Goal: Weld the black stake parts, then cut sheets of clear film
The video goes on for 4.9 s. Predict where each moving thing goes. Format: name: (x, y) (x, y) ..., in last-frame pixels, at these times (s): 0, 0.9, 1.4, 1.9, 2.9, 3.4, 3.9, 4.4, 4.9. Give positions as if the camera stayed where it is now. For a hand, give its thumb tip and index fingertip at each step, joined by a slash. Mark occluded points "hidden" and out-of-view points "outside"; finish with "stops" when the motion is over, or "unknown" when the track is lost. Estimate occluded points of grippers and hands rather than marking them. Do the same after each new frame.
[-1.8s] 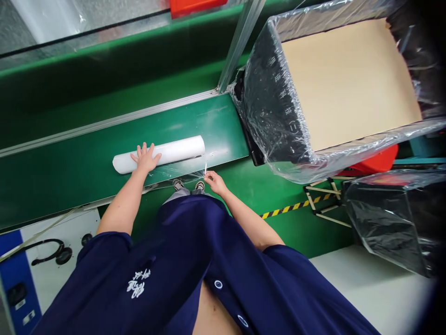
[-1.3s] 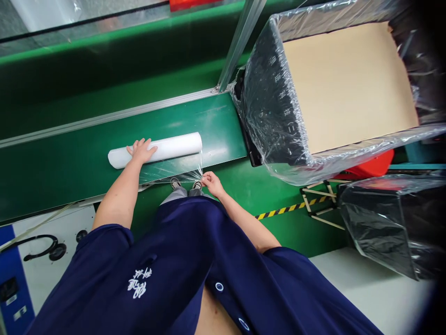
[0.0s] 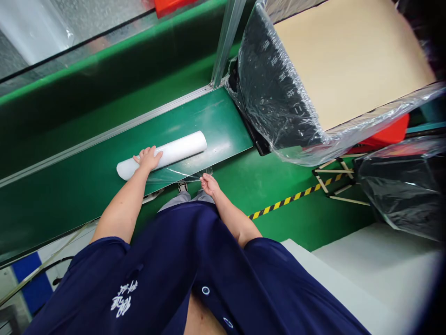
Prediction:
left hand: (161, 151)/(156, 147) (162, 151)/(157, 147) (125, 167)/(119, 161) (142, 189)/(137, 190) (132, 200)/(129, 201) (134, 201)/(130, 202) (131, 201)/(130, 203) (137, 192)/(134, 193) (134, 187)/(132, 189)
right hand: (202, 174)/(205, 175) (200, 179)/(204, 182) (200, 180)/(205, 182) (202, 181)/(206, 182) (138, 197)/(139, 199) (137, 201)/(139, 201) (136, 202)/(138, 205) (132, 204)/(135, 204) (134, 208)/(135, 210)

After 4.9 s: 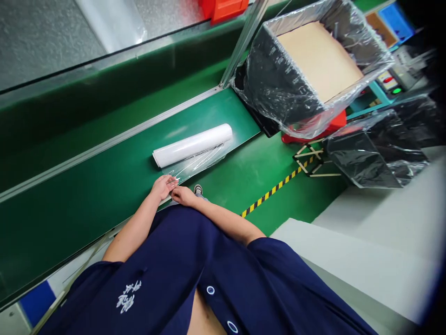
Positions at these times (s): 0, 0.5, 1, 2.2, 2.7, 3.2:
roll of clear plastic film: (193, 145) (192, 144) (193, 145) (200, 152) (202, 150) (198, 149)
left hand: (172, 175)/(170, 177) (175, 181)/(171, 180) (179, 189)/(175, 188) (239, 164)/(238, 163) (237, 166)/(238, 163) (236, 162)/(238, 163)
right hand: (174, 197)/(175, 198) (218, 164)/(211, 167) (228, 155)/(231, 157) (238, 164)/(238, 162) (241, 165)/(238, 163) (239, 154)/(236, 159)

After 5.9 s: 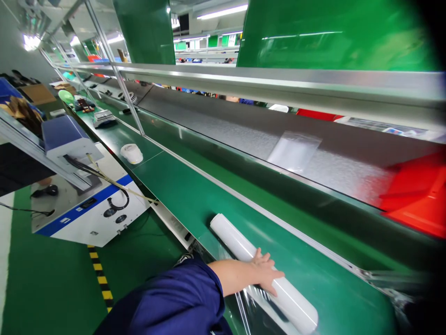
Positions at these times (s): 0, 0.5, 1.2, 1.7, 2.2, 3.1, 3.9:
roll of clear plastic film: hidden hidden (254, 254) (251, 251) (247, 247) (251, 242) hidden

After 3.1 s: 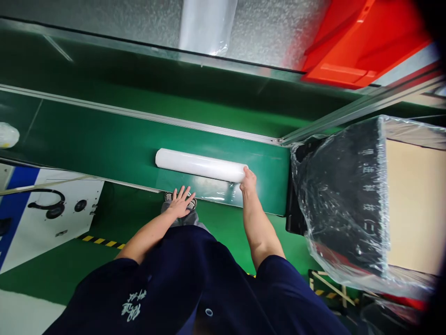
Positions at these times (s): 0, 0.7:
left hand: (188, 210)/(194, 194) (192, 203)/(193, 184)

